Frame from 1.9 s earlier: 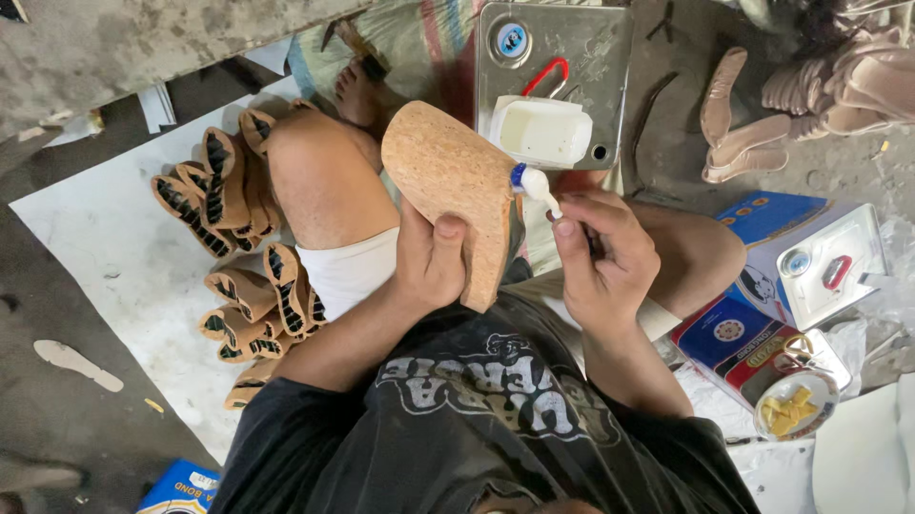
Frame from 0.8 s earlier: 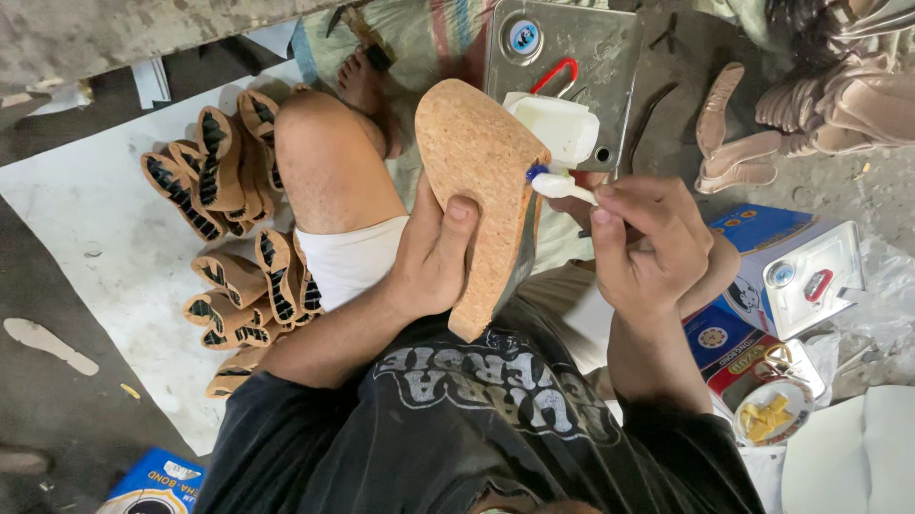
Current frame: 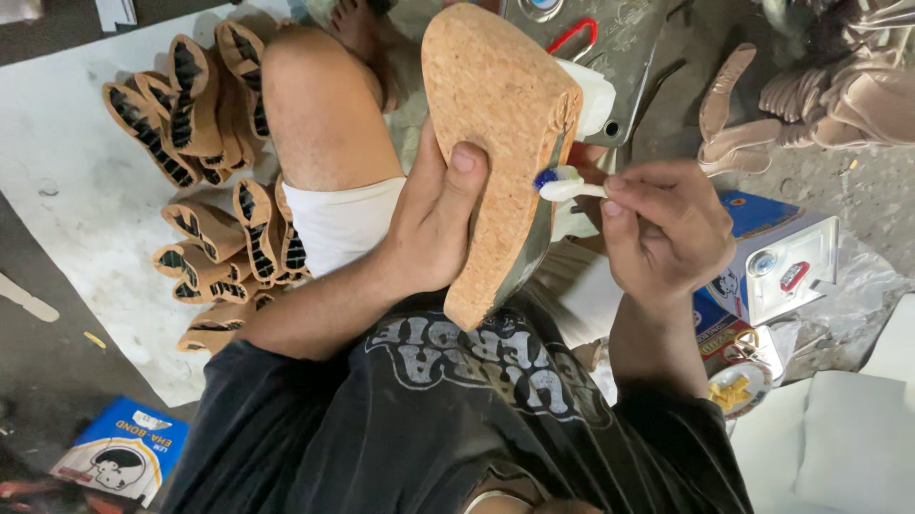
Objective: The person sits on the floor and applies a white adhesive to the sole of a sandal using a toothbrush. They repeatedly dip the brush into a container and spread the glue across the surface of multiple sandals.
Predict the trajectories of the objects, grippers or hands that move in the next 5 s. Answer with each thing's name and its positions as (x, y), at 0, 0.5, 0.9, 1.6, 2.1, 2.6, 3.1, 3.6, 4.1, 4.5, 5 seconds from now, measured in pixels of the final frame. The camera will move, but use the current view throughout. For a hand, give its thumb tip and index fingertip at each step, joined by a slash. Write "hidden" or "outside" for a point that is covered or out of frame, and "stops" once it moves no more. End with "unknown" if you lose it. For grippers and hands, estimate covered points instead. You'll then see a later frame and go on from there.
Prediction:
white and blue toothbrush: (596, 190) (559, 228) (535, 281) (580, 222) (608, 185) (534, 235) (526, 242) (528, 244) (543, 244) (560, 246) (565, 246)
cork wedge sandal sole: (508, 150) (489, 133) (484, 146) (458, 176) (478, 131) (501, 133) (496, 151) (499, 174) (505, 190) stops
left hand: (465, 158)/(482, 105) (441, 133)/(454, 78) (421, 104)/(458, 71) (431, 151)/(471, 154) (445, 141)/(474, 98) (471, 157)/(484, 93) (463, 149)/(494, 103) (468, 150)/(520, 161) (478, 157)/(532, 176) (476, 156)/(533, 181) (475, 157)/(534, 185)
right hand: (607, 186)/(617, 184) (569, 229)/(575, 223) (543, 270)/(547, 268) (592, 120)/(593, 112) (617, 193)/(621, 180) (541, 237)/(551, 232) (534, 239)/(538, 233) (548, 238)/(545, 234) (551, 235)/(547, 241) (566, 248)/(569, 241) (571, 241)/(567, 235)

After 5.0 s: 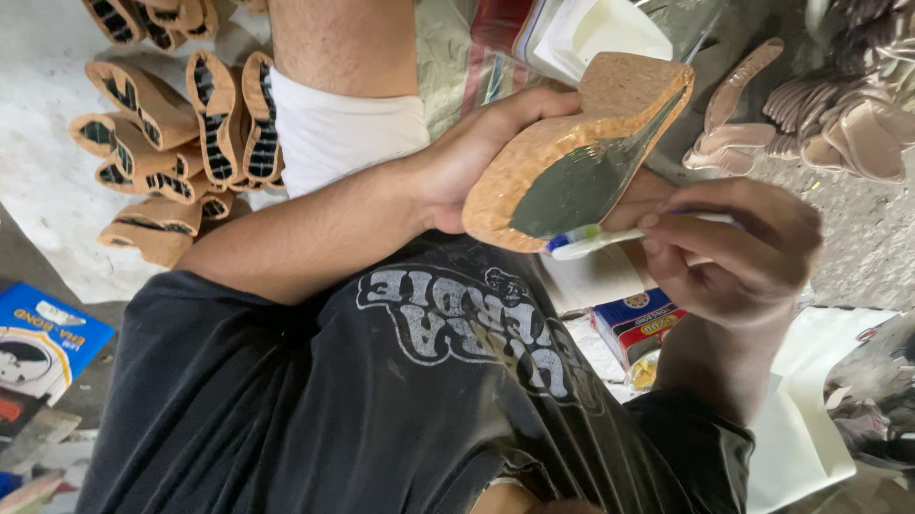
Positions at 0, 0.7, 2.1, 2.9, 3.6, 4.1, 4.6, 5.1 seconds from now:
white and blue toothbrush: (638, 233) (848, 217) outside hidden hidden (712, 172) (764, 238) (795, 290)
cork wedge sandal sole: (583, 154) (551, 169) outside hidden hidden hidden hidden hidden
cork wedge sandal sole: hidden hidden hidden hidden outside (513, 57) (722, 219) (739, 247)
left hand: (562, 99)/(608, 153) (533, 84)/(586, 178) (622, 20)/(613, 20) outside outside (444, 67)/(507, 54) (656, 294)/(678, 223) (669, 325)/(698, 258)
right hand: (645, 229)/(646, 223) (697, 240)/(790, 214) outside outside (708, 113)/(708, 103) (720, 189)/(721, 179) (767, 268)/(768, 248) (808, 289)/(837, 285)

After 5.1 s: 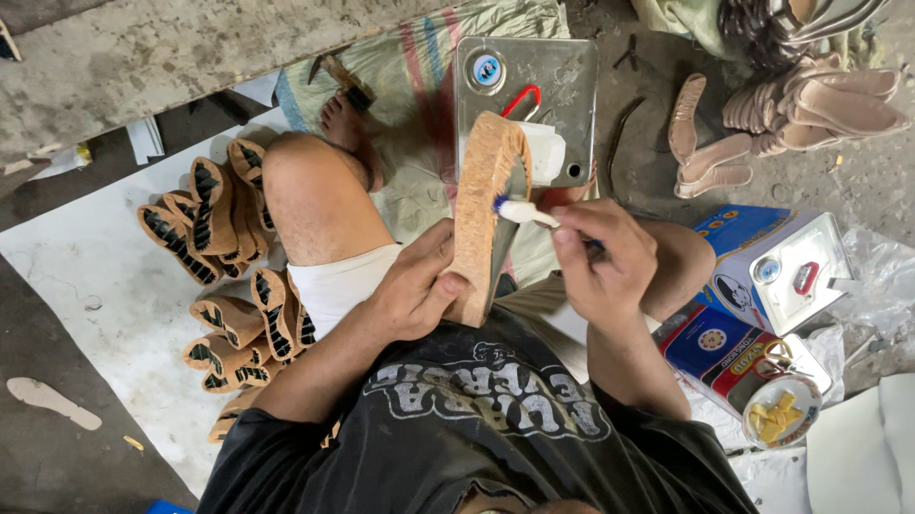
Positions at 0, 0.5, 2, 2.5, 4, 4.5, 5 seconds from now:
white and blue toothbrush: (552, 221) (563, 221) (557, 156) (572, 203) (523, 279) (529, 277) (558, 241)
cork wedge sandal sole: (488, 214) (496, 223) (412, 190) (425, 181) (450, 214) (461, 218) (362, 178)
left hand: (461, 279)/(487, 234) (459, 282)/(491, 233) (388, 198)/(412, 175) (404, 211)/(401, 168) (426, 239)/(431, 183) (422, 236)/(445, 189) (393, 222)/(344, 164)
right hand: (564, 217)/(568, 205) (573, 216)/(579, 205) (564, 165)/(563, 156) (582, 203)/(585, 198) (536, 264)/(529, 262) (548, 267)/(543, 258) (545, 160)/(549, 154)

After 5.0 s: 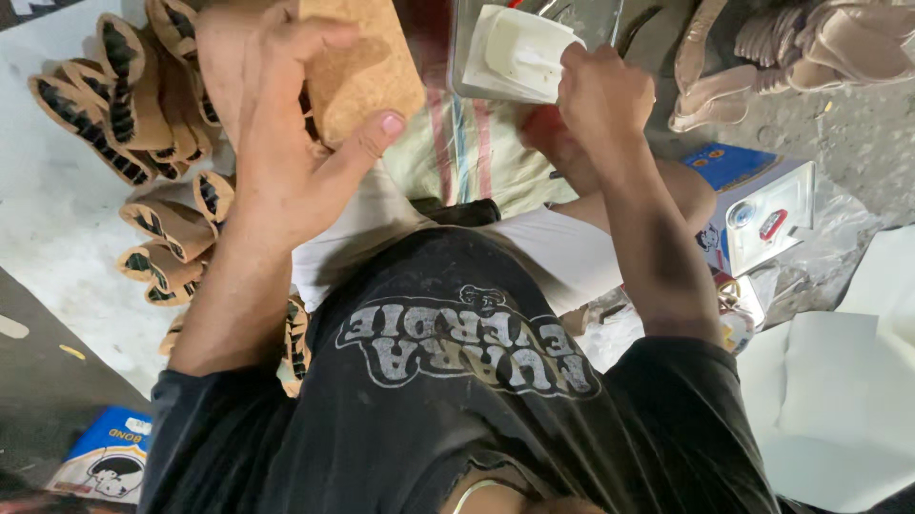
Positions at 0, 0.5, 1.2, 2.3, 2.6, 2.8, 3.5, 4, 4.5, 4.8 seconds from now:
white and blue toothbrush: (594, 177) (623, 140) (509, 179) (536, 145) (535, 153) (534, 169) (544, 179) (550, 185) (513, 197) (505, 228)
cork wedge sandal sole: (360, 64) (346, 31) (377, 147) (413, 139) (422, 127) (421, 119) (410, 145) (451, 119) (441, 123) (436, 123)
left hand: (397, 133)/(337, 38) (406, 130)/outside (305, 208)/(382, 70) (328, 110)/(410, 61) (311, 79)/(406, 46) (297, 59)/(403, 32) (390, 97)/(445, 113) (427, 131)/(441, 77) (425, 134)/(423, 67) (410, 115)/(412, 57)
right hand: (569, 67)/(574, 60) (629, 146)/(630, 131) (521, 186)/(527, 168) (545, 142)/(559, 127) (543, 151)/(557, 135) (536, 167)/(546, 152) (569, 74)/(579, 69) (555, 188)/(558, 174) (519, 195)/(527, 183) (511, 224)/(517, 214)

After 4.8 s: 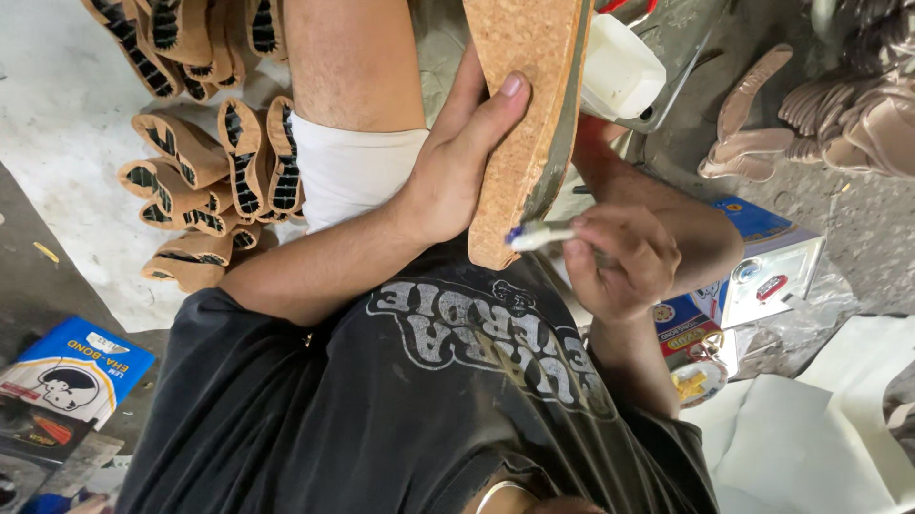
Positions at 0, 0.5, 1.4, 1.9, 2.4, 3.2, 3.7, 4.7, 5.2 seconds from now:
white and blue toothbrush: (565, 234) (565, 218) (564, 226) (570, 231) (581, 232) (579, 192) (575, 240) (830, 216) (857, 61)
cork wedge sandal sole: (529, 107) (526, 112) (528, 134) (533, 135) (532, 140) (532, 144) (533, 135) (507, 186) outside
left hand: (512, 92)/(522, 30) (515, 84)/(531, 24) (516, 92)/(572, 103) (517, 93)/(575, 112) (519, 93)/(569, 118) (513, 85)/(581, 99) (511, 81)/(578, 97) (495, 133)/(550, 203) outside
right hand: (571, 232)/(583, 223) (570, 219)/(580, 207) (576, 230)/(586, 219) (582, 232)/(590, 221) (592, 235)/(601, 222) (597, 200)/(600, 189) (594, 244)/(602, 232) (673, 251)/(753, 205) (717, 89)/(806, 75)

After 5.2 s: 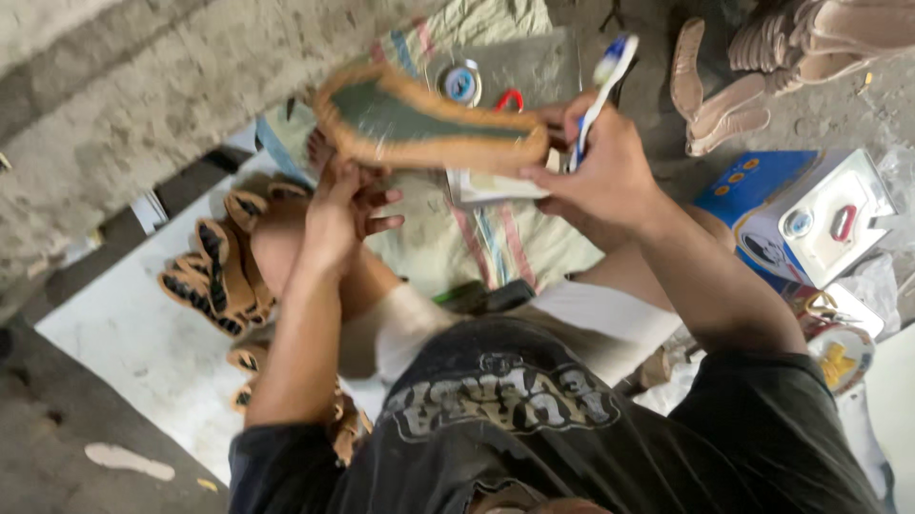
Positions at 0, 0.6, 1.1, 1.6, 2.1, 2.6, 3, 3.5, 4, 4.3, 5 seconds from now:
white and blue toothbrush: (596, 103) outside outside (548, 25) (579, 164) (582, 156) (590, 186) (548, 209) (546, 223) (535, 247) (525, 296)
cork wedge sandal sole: (429, 126) outside outside hidden hidden hidden hidden hidden hidden hidden hidden
cork wedge sandal sole: hidden hidden hidden hidden (224, 222) (178, 250) (419, 217) (481, 261) (481, 266) (477, 257) (439, 252)
left hand: (363, 181)/(373, 161) (394, 159)/(394, 145) (390, 156)/(390, 142) (182, 170)/(169, 163) (260, 212)/(226, 199) (172, 326)/(214, 259) (379, 261)/(404, 208) (469, 328)/(492, 290) (458, 325)/(487, 291) (450, 311)/(482, 291) (403, 277)/(461, 277)
right hand: (525, 168)/(570, 130) outside outside (642, 64)/(662, 36) (585, 172)/(582, 159) (591, 171)/(584, 158) (601, 203)/(598, 185) (552, 231)/(558, 213) (556, 234)/(562, 221) (549, 246)/(550, 238) (535, 294)/(536, 288)

